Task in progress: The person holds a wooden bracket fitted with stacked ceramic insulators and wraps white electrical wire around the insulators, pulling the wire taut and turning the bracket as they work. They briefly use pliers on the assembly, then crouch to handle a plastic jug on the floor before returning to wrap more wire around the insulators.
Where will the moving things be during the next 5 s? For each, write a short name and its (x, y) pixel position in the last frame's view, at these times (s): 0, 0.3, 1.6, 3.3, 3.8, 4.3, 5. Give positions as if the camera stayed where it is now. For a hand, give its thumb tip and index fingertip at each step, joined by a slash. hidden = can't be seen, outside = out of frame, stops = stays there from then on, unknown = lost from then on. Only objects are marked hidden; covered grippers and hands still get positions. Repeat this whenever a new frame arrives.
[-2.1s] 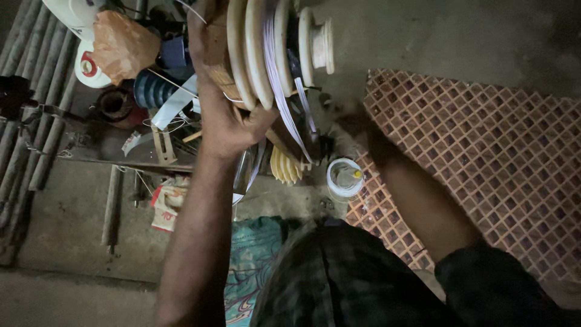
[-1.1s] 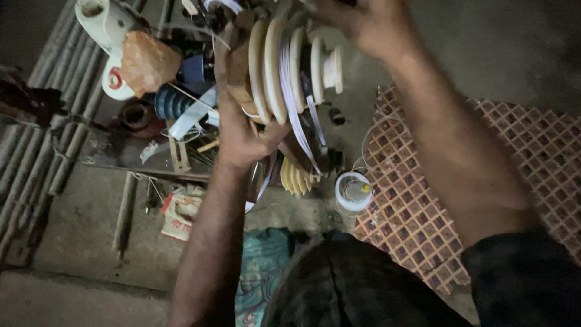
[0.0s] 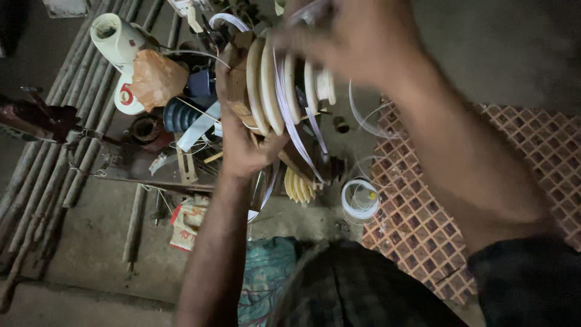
left hand: (286, 129)/(226, 59) (291, 130)/(226, 60) (289, 129)/(226, 60) (288, 129)/(236, 62) (250, 147)/(215, 99) (291, 128)/(228, 81) (282, 131)/(220, 83)
right hand: (283, 44)/(302, 32) (325, 93)/(322, 85) (332, 107)/(333, 107) (281, 41)/(286, 41) unknown

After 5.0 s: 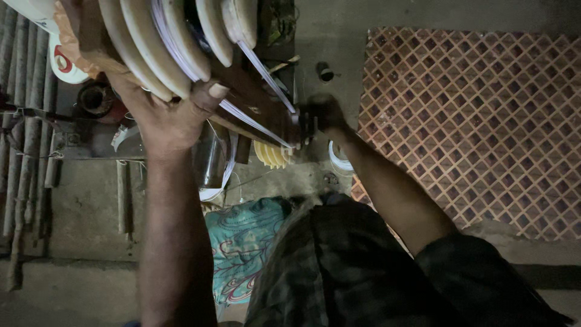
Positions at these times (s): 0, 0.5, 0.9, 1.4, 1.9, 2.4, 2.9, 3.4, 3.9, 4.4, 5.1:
coil of white wire: (339, 159) (339, 159) (339, 159) (339, 159) (339, 159) (339, 159) (339, 159) (339, 159) (339, 159) (339, 159) (349, 146)
strand of white wire: (269, 78) (265, 73) (263, 64) (267, 58) (270, 60) (279, 72) (279, 72) (279, 72) (279, 72) hidden hidden
left hand: (214, 93)/(122, 35) (188, 94)/(90, 24) (182, 97)/outside (162, 88)/outside (106, 79)/outside (104, 157)/(106, 79) (318, 242)/(314, 213) (330, 218)/(325, 205) (383, 187)/(376, 193) (378, 177)/(371, 180) (341, 135)/(329, 132)
right hand: (299, 109)/(301, 111) (303, 135)/(306, 131) (299, 146)/(313, 110) (293, 157)/(303, 108) (300, 161)/(308, 113) (320, 159)/(325, 121) (366, 135)/(364, 123) (386, 162)/(381, 158) (439, 154)/(439, 154) (434, 148)/(434, 149) (358, 126)/(354, 123)

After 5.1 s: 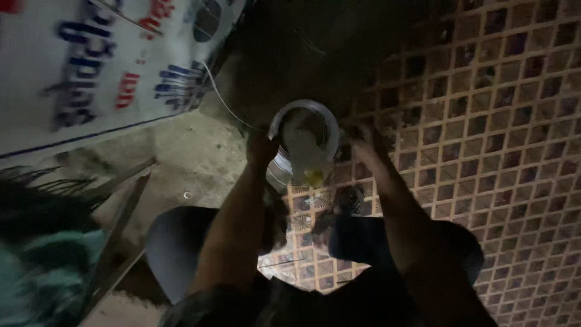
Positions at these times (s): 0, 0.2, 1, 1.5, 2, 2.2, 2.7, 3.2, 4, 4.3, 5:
coil of white wire: (304, 134) (307, 133) (315, 141) stops
left hand: (293, 121)/(275, 98) (296, 111)/(274, 106) (298, 121)/(292, 106) (291, 117)/(290, 108) (295, 116)/(299, 115) (298, 115)/(291, 103) (299, 116)/(291, 104) (296, 118)/(292, 107) (303, 114)/(298, 102) (301, 115)/(293, 101) (299, 110)/(290, 96)
right hand: (336, 121)/(335, 108) (314, 112)/(320, 91) (312, 116)/(302, 96) (314, 119)/(298, 104) (300, 116)/(293, 102) (303, 114)/(294, 102) (307, 114)/(297, 97) (311, 115)/(295, 99) (316, 115)/(302, 100) stops

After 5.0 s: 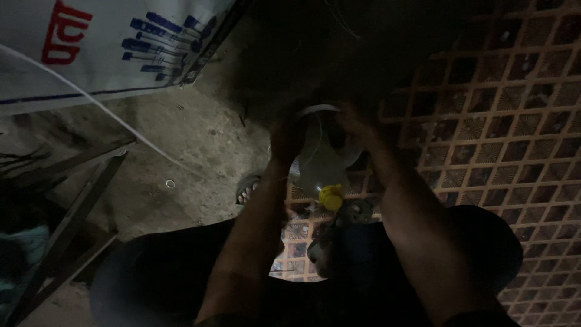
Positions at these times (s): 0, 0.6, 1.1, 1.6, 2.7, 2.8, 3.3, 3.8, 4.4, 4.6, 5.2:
left hand: (316, 105)/(308, 86) (297, 94)/(287, 81) (315, 111)/(306, 89) (298, 115)/(296, 98) (315, 111)/(311, 98) (317, 113)/(311, 91) (300, 103)/(305, 102) (308, 110)/(308, 101) (309, 103)/(312, 83) (308, 92)/(319, 87) (318, 106)/(320, 97)
right hand: (330, 111)/(318, 92) (324, 112)/(319, 92) (317, 112)/(316, 92) (311, 116)/(315, 97) (329, 114)/(312, 93) (327, 113)/(311, 92) (331, 113)/(316, 94) (333, 108)/(322, 91) (333, 109)/(322, 90) (332, 113)/(316, 90) (310, 96)/(310, 85)

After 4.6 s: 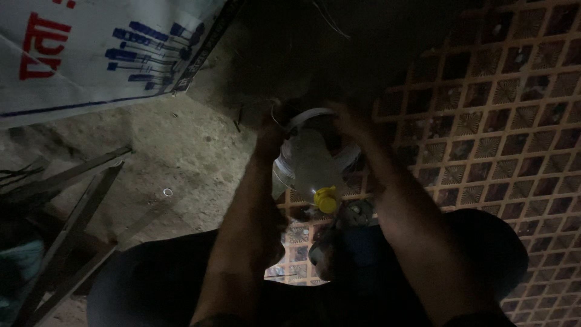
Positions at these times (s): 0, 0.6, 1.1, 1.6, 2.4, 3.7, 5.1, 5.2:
coil of white wire: (319, 143) (322, 143) (316, 151) (327, 148) (325, 148) (319, 144) (309, 157) (309, 157)
left hand: (298, 95)/(308, 89) (309, 108)/(311, 100) (308, 116)/(309, 116) (310, 107)/(312, 98) (307, 100)/(303, 92) (291, 81)/(275, 72) unknown
right hand: (325, 115)/(308, 92) (301, 99)/(301, 88) (263, 101)/(270, 90) (340, 11)/(321, 18) (312, 19)/(309, 17) (335, 45)/(340, 30) unknown

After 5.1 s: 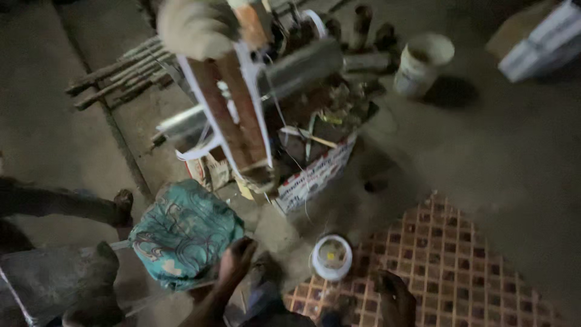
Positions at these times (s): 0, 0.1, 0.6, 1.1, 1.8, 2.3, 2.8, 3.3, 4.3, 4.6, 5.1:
strand of white wire: (257, 109) (266, 106) (285, 128) (273, 134) (272, 136) (306, 150) (306, 149) (284, 139) (308, 135) (312, 150) (245, 127)
left hand: (256, 242)/(252, 238) (236, 222)/(236, 221) (104, 68)/(115, 63) outside (205, 21)/(217, 15) (216, 54)/(212, 44) unknown
right hand: (382, 276)/(381, 272) (384, 263)/(383, 262) (319, 199)/(321, 195) (307, 94)/(312, 84) (297, 103)/(296, 102) (298, 189)/(298, 197) (288, 196)/(289, 196) (231, 214)/(235, 210) (307, 164)/(312, 171) (276, 212)/(281, 217) (222, 175)/(223, 176)

